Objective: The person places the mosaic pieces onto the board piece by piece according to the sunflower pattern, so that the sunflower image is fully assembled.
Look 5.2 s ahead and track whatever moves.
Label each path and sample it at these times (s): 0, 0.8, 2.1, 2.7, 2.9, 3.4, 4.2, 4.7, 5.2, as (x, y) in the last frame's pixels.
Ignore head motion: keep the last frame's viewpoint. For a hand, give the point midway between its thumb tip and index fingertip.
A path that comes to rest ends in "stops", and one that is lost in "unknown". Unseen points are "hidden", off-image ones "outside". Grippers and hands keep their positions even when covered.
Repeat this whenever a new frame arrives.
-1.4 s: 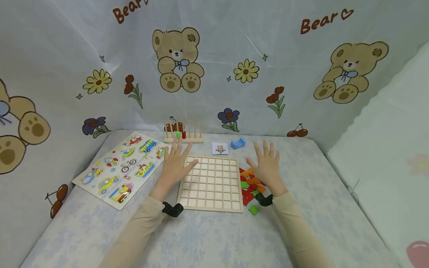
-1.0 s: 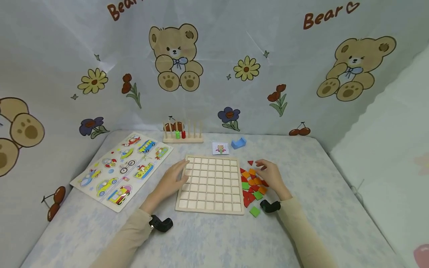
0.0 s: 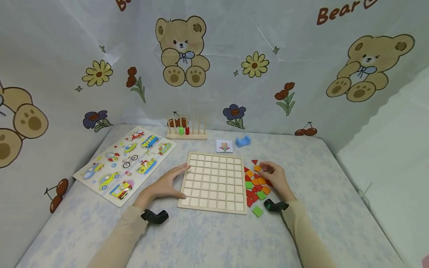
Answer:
orange square tile: (257, 168) (216, 163) stops
red triangle tile: (255, 162) (255, 162) (255, 162) (255, 161) (255, 161) (244, 162) (222, 165) stops
right hand: (261, 168) (220, 163) (220, 164) (259, 160) (259, 160) (247, 161) (224, 163) (228, 160) (250, 164)

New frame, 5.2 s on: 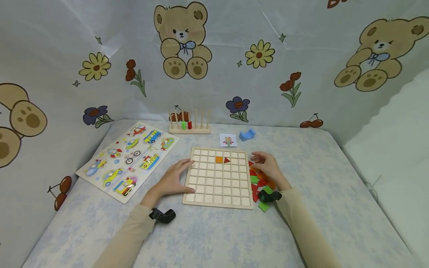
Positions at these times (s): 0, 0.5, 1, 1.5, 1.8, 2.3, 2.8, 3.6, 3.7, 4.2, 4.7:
red triangle tile: (251, 164) (251, 163) (252, 163) (252, 160) (239, 157) (211, 158) stops
orange square tile: (256, 168) (256, 168) (256, 168) (256, 168) (256, 168) (256, 168) (256, 168) (256, 168) (257, 169) (258, 166) (218, 165)
right hand: (254, 159) (251, 161) (253, 161) (254, 159) (240, 155) (213, 156) (213, 156) (259, 163) (259, 165) (258, 164) (220, 165)

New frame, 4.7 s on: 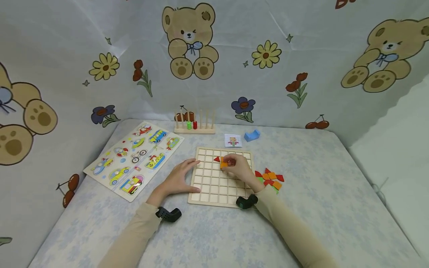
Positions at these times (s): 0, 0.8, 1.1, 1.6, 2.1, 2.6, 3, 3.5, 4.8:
orange round tile: (266, 176) (266, 176) (266, 176) (266, 176) (266, 176) (258, 169) (229, 166) (224, 166) (224, 166)
right hand: (225, 165) (228, 164) (251, 169) (268, 174) (268, 174) (259, 168) (231, 165) (227, 166) (276, 173)

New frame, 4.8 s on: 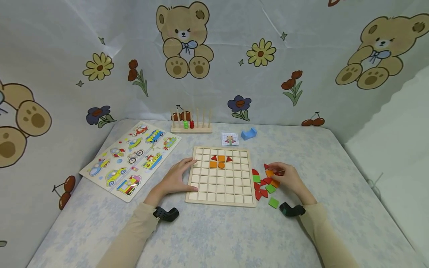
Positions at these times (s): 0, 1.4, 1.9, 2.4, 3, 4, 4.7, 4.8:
orange square tile: (269, 173) (246, 167) (229, 165) stops
red triangle tile: (266, 166) (266, 166) (266, 166) (266, 166) (266, 166) (238, 171) (229, 172) (229, 172)
right hand: (272, 171) (249, 166) (231, 165) (233, 164) (269, 165) (239, 170) (229, 172) (230, 172)

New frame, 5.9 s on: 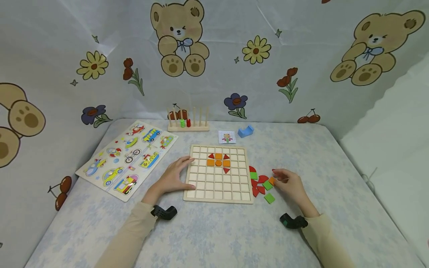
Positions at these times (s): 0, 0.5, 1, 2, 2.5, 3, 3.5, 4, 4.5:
orange square tile: (272, 181) (273, 177) (231, 169) (218, 170) stops
green square tile: (267, 185) (267, 185) hidden hidden hidden (267, 185) (275, 180) hidden hidden
right hand: (277, 176) (276, 175) (235, 169) (240, 167) (260, 184) (259, 185) (270, 178) (267, 176) (263, 174)

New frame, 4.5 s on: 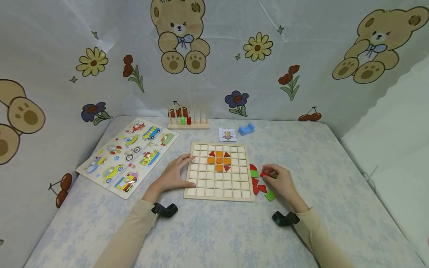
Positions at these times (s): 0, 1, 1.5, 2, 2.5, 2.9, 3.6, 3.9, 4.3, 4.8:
red triangle tile: (263, 173) (211, 168) stops
green square tile: (255, 173) (255, 173) (255, 173) (255, 173) (255, 173) (254, 173) (255, 175) (248, 170) (220, 174) (219, 176)
right hand: (264, 172) (211, 166) (212, 165) (239, 163) (261, 174) (259, 173) (258, 174) (249, 170) (223, 173) (224, 175)

